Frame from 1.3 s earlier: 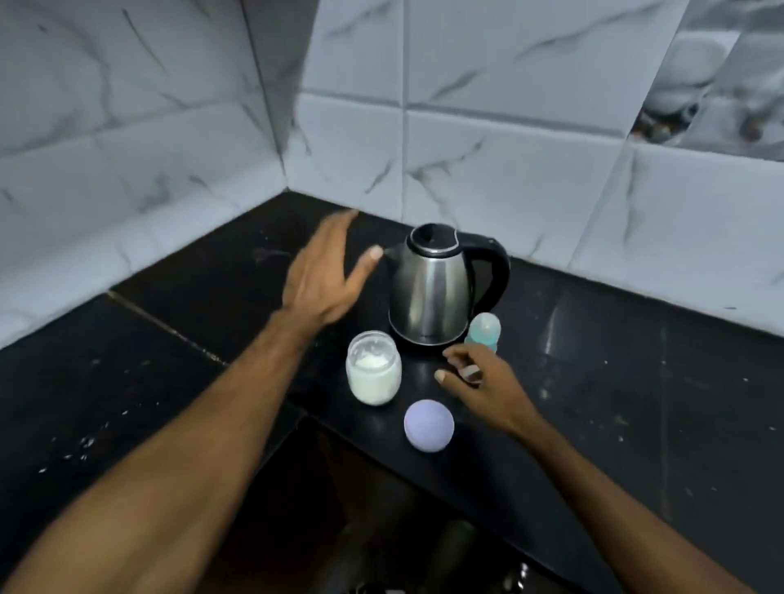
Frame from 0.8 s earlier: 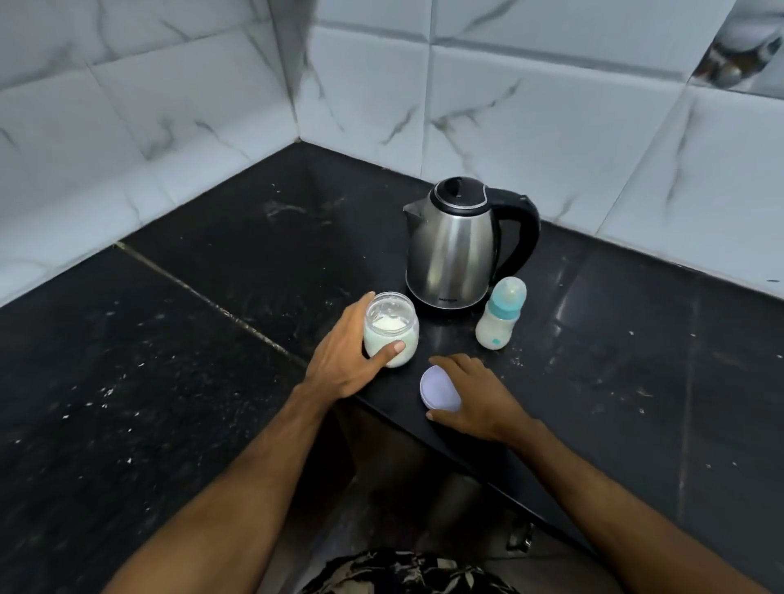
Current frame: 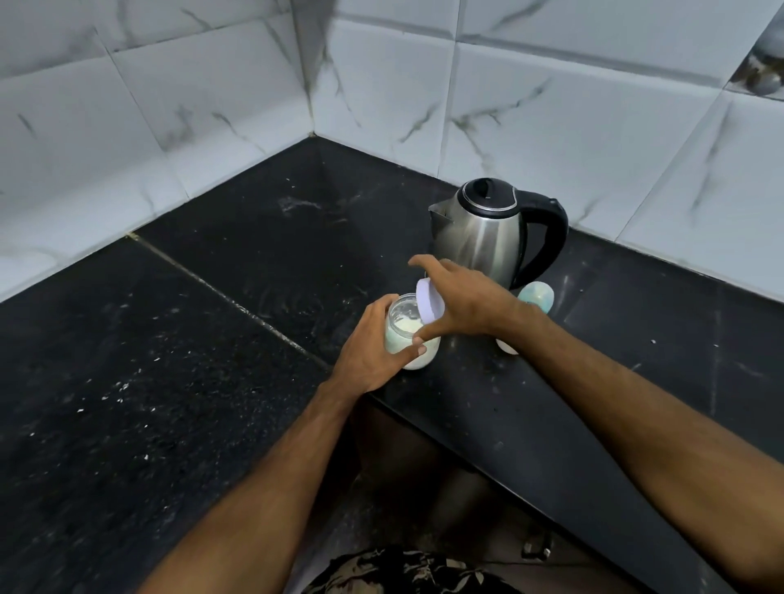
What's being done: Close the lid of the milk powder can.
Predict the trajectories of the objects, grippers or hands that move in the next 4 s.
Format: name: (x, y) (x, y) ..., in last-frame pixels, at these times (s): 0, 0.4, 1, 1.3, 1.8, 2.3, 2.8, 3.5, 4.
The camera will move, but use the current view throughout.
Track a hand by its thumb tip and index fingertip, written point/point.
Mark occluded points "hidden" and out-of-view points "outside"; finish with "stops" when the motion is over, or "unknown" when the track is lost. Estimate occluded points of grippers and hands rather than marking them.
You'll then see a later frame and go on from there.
round lavender lid: (430, 300) (409, 312) stops
right hand: (416, 342)/(412, 261) (401, 344)/(387, 296) (394, 338)/(407, 296) (410, 334)/(399, 284) (408, 338)/(398, 287) (403, 332)/(405, 280) (412, 339)/(392, 287) (405, 343)/(395, 286) (401, 335)/(405, 277)

